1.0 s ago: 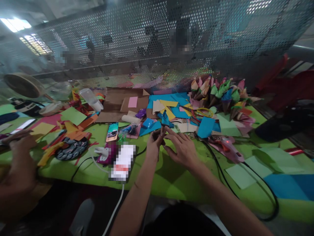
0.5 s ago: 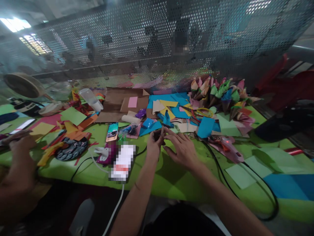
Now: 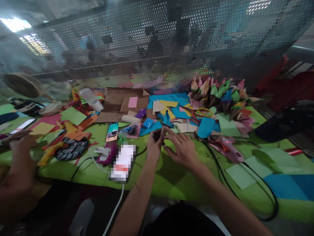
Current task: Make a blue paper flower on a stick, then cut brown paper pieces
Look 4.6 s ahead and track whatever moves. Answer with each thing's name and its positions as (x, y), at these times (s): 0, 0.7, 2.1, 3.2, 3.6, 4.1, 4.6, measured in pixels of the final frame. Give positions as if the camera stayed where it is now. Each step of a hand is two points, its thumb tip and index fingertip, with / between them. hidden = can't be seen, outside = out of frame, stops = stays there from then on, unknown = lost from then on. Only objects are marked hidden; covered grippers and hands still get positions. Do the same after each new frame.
blue paper flower on a stick: (166, 121) (167, 121) (161, 119) (177, 123) (179, 124) (184, 123) (183, 123)
left hand: (166, 132)/(163, 132) (167, 133)/(162, 132) (159, 130)/(158, 130) (176, 141)/(173, 138) (177, 140)/(174, 139) (177, 138)/(177, 140) (176, 139)/(174, 140)
right hand: (164, 145)/(164, 139) (165, 145)/(164, 139) (174, 138)/(172, 137) (171, 135)/(173, 132) (171, 135)/(173, 133) (176, 131)/(178, 131) (175, 132)/(176, 130)

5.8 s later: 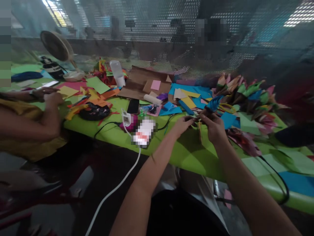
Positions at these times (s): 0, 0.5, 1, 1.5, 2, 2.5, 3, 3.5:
blue paper flower on a stick: (212, 106) (203, 107) (238, 87) (283, 78) (253, 92) (246, 86) stops
left hand: (197, 119)/(197, 122) (205, 120)/(201, 124) (201, 121)/(197, 120) (209, 131)/(210, 132) (215, 136)/(214, 139) (212, 134)/(212, 137) (207, 127)/(205, 129) (220, 97)/(220, 93)
right hand: (199, 116)/(201, 115) (200, 116)/(202, 116) (212, 104)/(211, 102) (254, 92)/(261, 94) (241, 101)/(243, 102) (253, 109)/(257, 116) (248, 151)/(242, 155) (252, 170)/(245, 172)

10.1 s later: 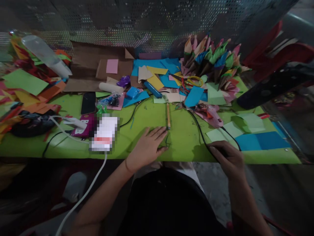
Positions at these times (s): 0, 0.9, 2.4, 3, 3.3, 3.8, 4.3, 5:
small brown paper piece: (143, 73) (143, 73) (143, 73) (141, 76) (142, 77) (157, 120) (161, 114) (161, 118)
left hand: (168, 147)/(168, 133) (167, 146)/(169, 132) (167, 148)/(172, 136) (167, 147)/(170, 134) (150, 129)/(153, 118) (149, 120)/(148, 119) (152, 121)/(161, 120) (157, 124)/(160, 124)
right hand: (210, 147)/(208, 147) (210, 143)/(208, 135) (140, 90)/(137, 87) (142, 71)/(146, 75) (147, 80)/(149, 78) (169, 126)/(162, 122) (167, 117)/(171, 121) (165, 116)/(169, 114)

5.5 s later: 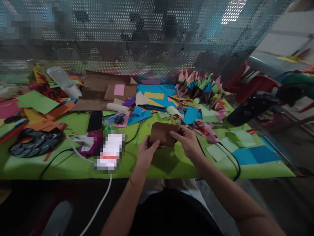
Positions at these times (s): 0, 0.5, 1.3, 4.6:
small brown paper piece: (163, 134) (167, 142) (163, 147) (150, 132)
left hand: (160, 139)/(157, 138) (163, 142)/(157, 140) (160, 141)/(160, 141) (143, 127)/(145, 126)
right hand: (169, 133)/(171, 133) (168, 133)/(172, 135) (165, 139)/(169, 140) (163, 142)/(158, 137)

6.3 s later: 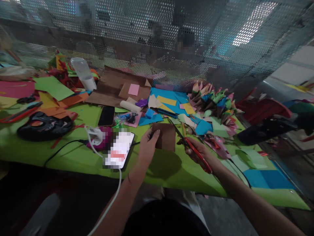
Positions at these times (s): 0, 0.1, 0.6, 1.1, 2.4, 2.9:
red-handled scissors: hidden (188, 143) (192, 144) (197, 145) (190, 134) (183, 130)

